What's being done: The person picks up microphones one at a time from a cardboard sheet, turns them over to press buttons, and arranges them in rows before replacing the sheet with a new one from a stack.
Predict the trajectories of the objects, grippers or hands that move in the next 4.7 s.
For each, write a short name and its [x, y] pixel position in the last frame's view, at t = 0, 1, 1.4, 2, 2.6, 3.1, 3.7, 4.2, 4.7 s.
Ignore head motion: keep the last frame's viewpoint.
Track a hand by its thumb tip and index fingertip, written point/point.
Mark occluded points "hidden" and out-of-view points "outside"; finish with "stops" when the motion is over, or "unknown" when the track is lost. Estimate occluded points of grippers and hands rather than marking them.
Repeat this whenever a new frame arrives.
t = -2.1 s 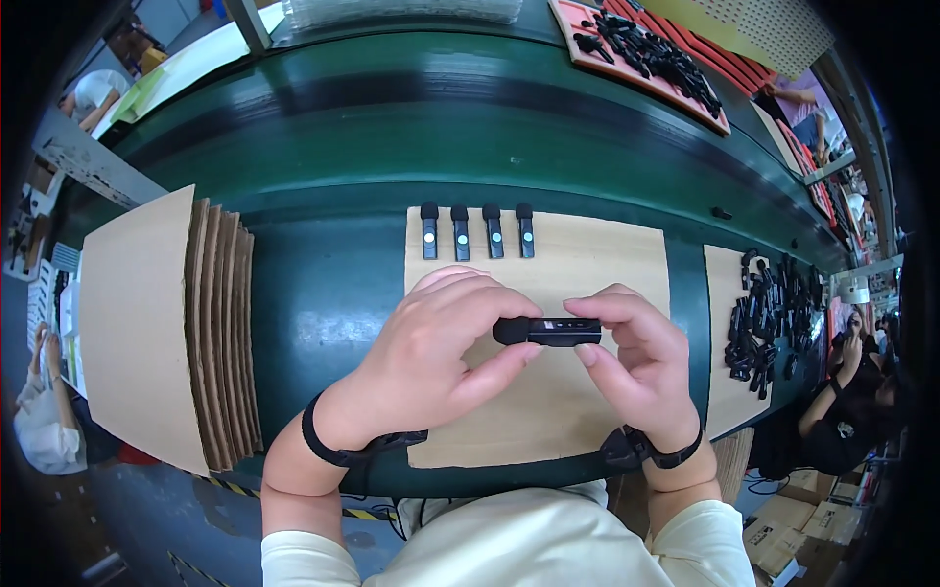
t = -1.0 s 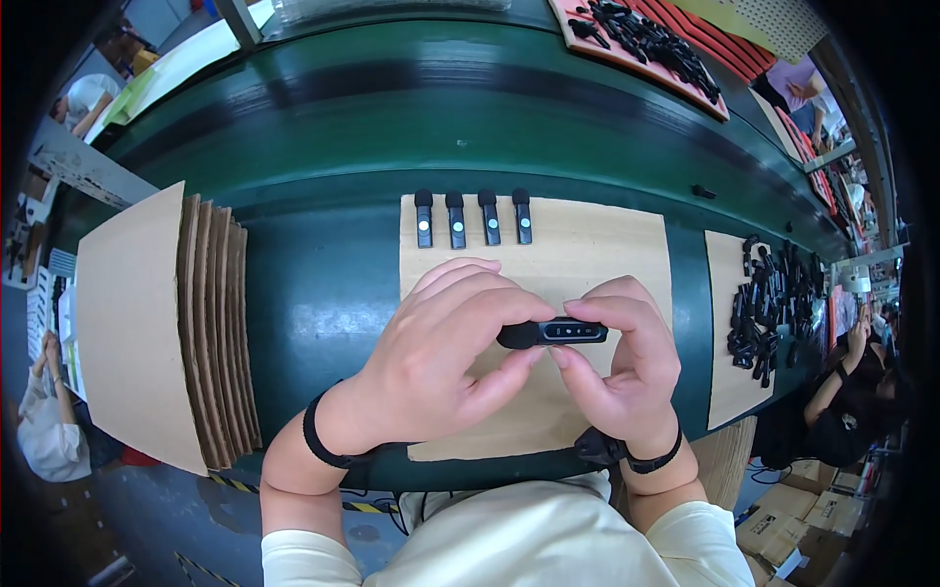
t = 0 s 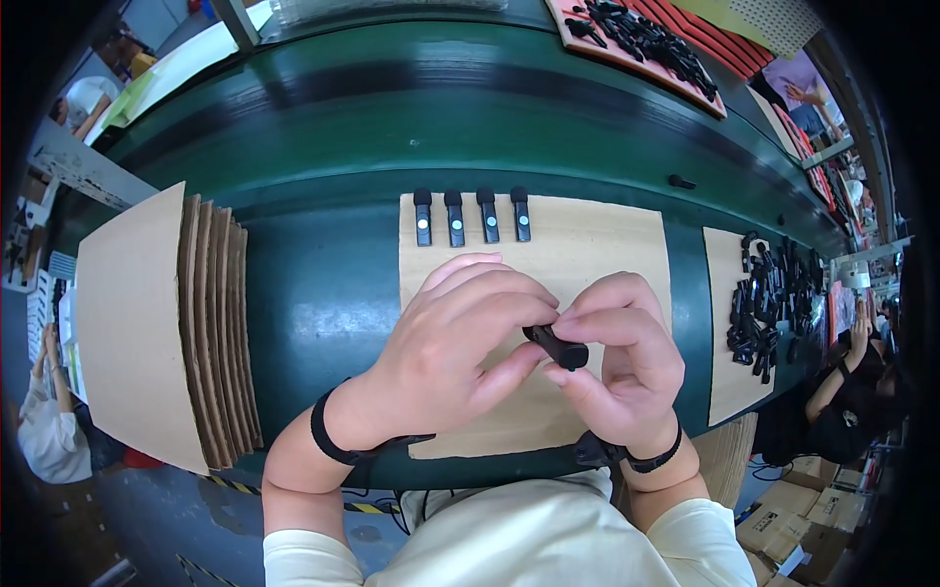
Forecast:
black clip-on microphone: [557, 345] [556, 331] [559, 268] [553, 216] stops
black clip-on microphone: [681, 182] [681, 182] [681, 182] [681, 182] [608, 163] [547, 233] [554, 304] [550, 310] [535, 311]
left hand: [520, 349]/[547, 315] [519, 335]/[542, 313] [522, 333]/[538, 297] [515, 345]/[517, 312] [513, 343]/[512, 309] [509, 301]/[505, 261] [517, 328]/[526, 291] stops
right hand: [546, 372]/[561, 326] [566, 293]/[552, 256] [562, 243]/[551, 231] [548, 192]/[551, 190] [614, 161]/[615, 148] [578, 248]/[581, 226] [559, 332]/[566, 291] [550, 331]/[566, 292] [546, 329]/[564, 295]

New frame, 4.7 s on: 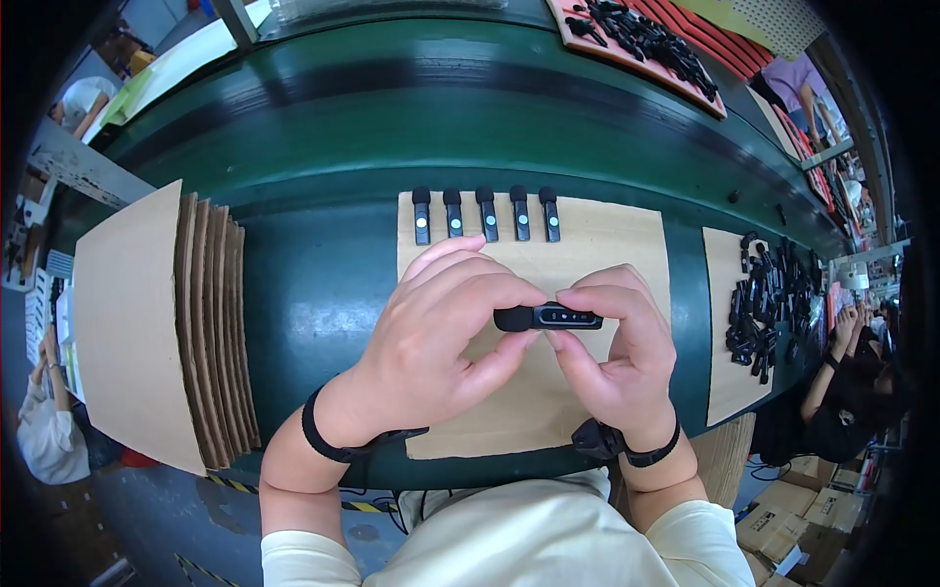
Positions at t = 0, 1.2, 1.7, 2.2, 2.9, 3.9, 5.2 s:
black clip-on microphone: [548, 317] [561, 322] [584, 227] stops
black clip-on microphone: [733, 197] [733, 197] [733, 197] [733, 197] hidden [714, 477] [695, 526]
left hand: [514, 333]/[535, 298] [532, 340]/[532, 306] [508, 362]/[504, 330] [506, 363]/[500, 334] [503, 355]/[503, 325] [554, 459]/[552, 435] [609, 482]/[614, 462]
right hand: [548, 331]/[568, 297] [565, 335]/[567, 303] [600, 249]/[594, 228] [592, 253]/[582, 231] [674, 200]/[672, 175] [634, 444]/[636, 428] [634, 500]/[663, 480]

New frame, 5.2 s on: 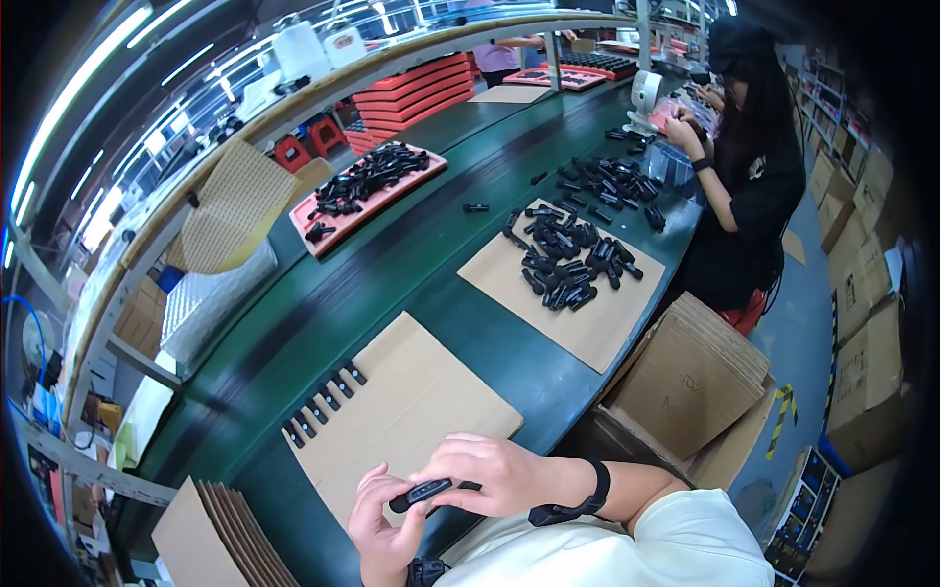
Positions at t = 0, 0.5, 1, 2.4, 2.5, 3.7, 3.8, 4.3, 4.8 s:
black clip-on microphone: [421, 493] [345, 515] [305, 491] [345, 469] [344, 470] [343, 359] [347, 363] [358, 361] [358, 360]
black clip-on microphone: [476, 207] [476, 207] [476, 207] [476, 207] [476, 207] [476, 207] [476, 207] [476, 207] [392, 280]
left hand: [429, 500]/[407, 486] [386, 520]/[367, 506] [361, 505]/[340, 485] [400, 482]/[383, 464] [396, 485]/[381, 467] [388, 455]/[380, 432] [389, 454]/[381, 432] [387, 451]/[378, 433] [385, 461]/[378, 439]
right hand: [435, 501]/[420, 477] [389, 516]/[369, 499] [368, 496]/[343, 479] [393, 481]/[373, 463] [392, 481]/[370, 462] [372, 350]/[363, 342] [371, 353]/[365, 346] [376, 352]/[373, 346] [399, 279]/[398, 266]

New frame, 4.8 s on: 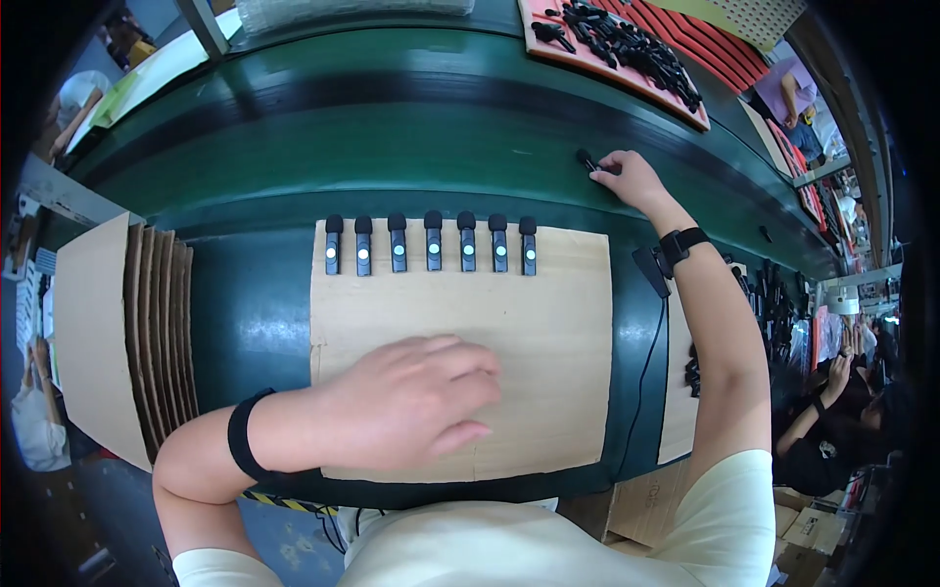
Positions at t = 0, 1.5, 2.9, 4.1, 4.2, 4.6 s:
black clip-on microphone: [590, 164] [668, 315] [561, 265] [554, 248] stops
black clip-on microphone: [756, 306] [756, 306] [756, 306] [574, 185] [570, 191] [575, 300]
left hand: [473, 432]/[489, 399] [555, 330]/[581, 295] [489, 374]/[496, 345] [498, 370]/[501, 342] [502, 358]/[507, 330] [533, 323]/[537, 293]
right hand: [597, 171]/[606, 159] [588, 327]/[609, 295] [568, 291]/[563, 272] [588, 196]/[589, 185] [590, 204]/[589, 190] [588, 314]/[594, 285]

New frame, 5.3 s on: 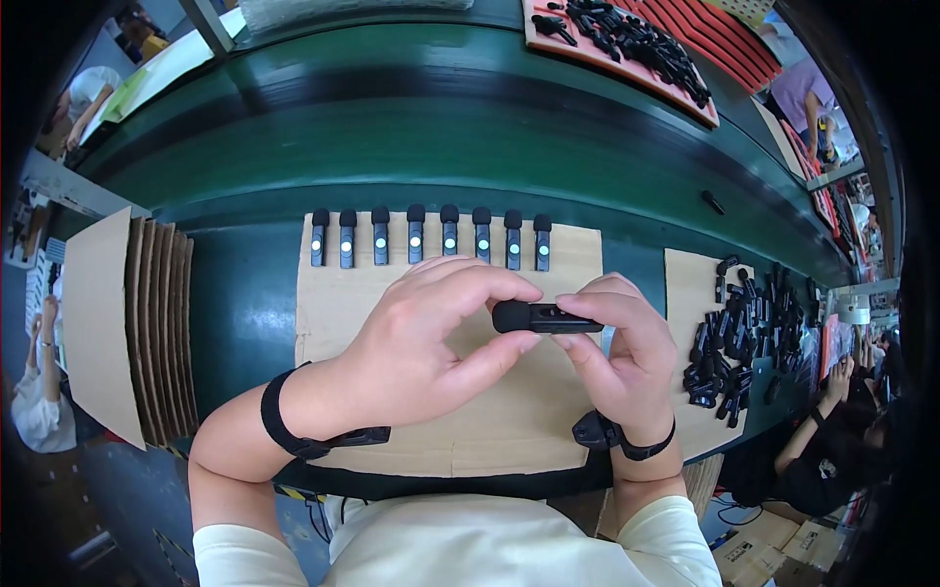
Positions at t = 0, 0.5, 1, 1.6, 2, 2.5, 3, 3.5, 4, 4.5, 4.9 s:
black clip-on microphone: [546, 317] [554, 332] [549, 327] [550, 341] [577, 274] [571, 269] [575, 248] stops
black clip-on microphone: [712, 201] [712, 201] [712, 201] [712, 201] [712, 201] [712, 201] [712, 201] [637, 173] [526, 369] [712, 510] [685, 466]
left hand: [517, 344]/[530, 302] [514, 344]/[534, 310] [518, 343]/[538, 305] [517, 351]/[540, 314] [484, 375]/[495, 336] [463, 385]/[472, 348] [463, 386]/[472, 348] [454, 452]/[469, 407] [488, 408]/[490, 348] [504, 411]/[497, 363] [495, 401]/[490, 367]
right hand: [550, 342]/[561, 300] [549, 347]/[567, 309] [550, 346]/[568, 310] [547, 358]/[562, 333] [585, 291]/[588, 266] [584, 303]/[584, 291] [593, 268]/[595, 251] [641, 183]/[645, 169] [569, 355]/[558, 326] [520, 404]/[527, 363] [512, 403]/[523, 369]

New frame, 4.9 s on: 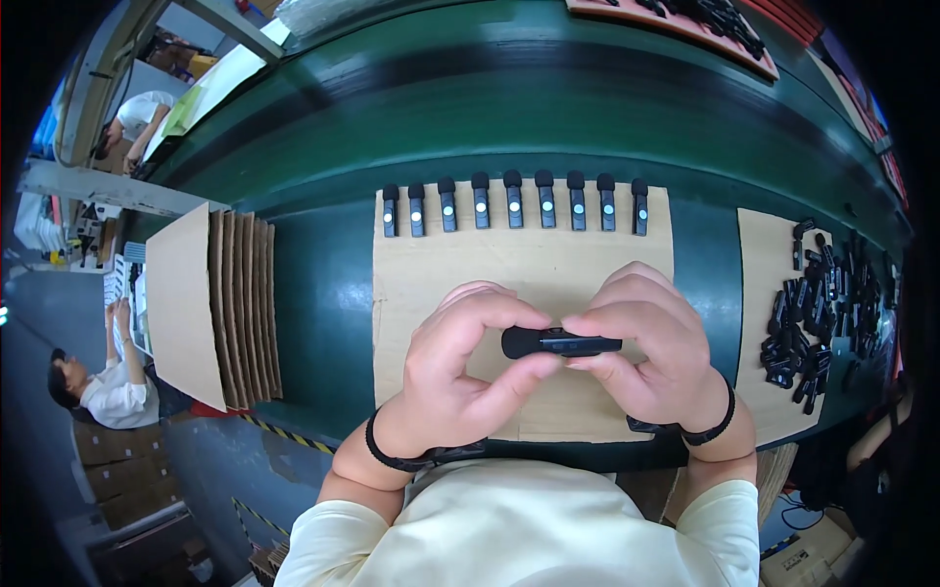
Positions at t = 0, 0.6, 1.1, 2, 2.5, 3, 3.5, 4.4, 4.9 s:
black clip-on microphone: [561, 343] [320, 330] [447, 333] [443, 301] [441, 299] [441, 303] [474, 314] [364, 292] [372, 273]
left hand: [548, 357]/[541, 320] [519, 338]/[539, 315] [551, 378]/[547, 337] [540, 355]/[540, 314] [541, 355]/[546, 320] [538, 354]/[543, 322] [545, 361]/[561, 332] [376, 310]/[379, 289] [377, 297]/[382, 274]
right hand: [567, 361]/[573, 322] [562, 360]/[569, 318] [553, 385]/[567, 338] [561, 352]/[567, 315] [564, 349]/[572, 319] [563, 348]/[569, 321] [568, 366]/[573, 339] [587, 372]/[567, 356] [587, 362]/[575, 356]

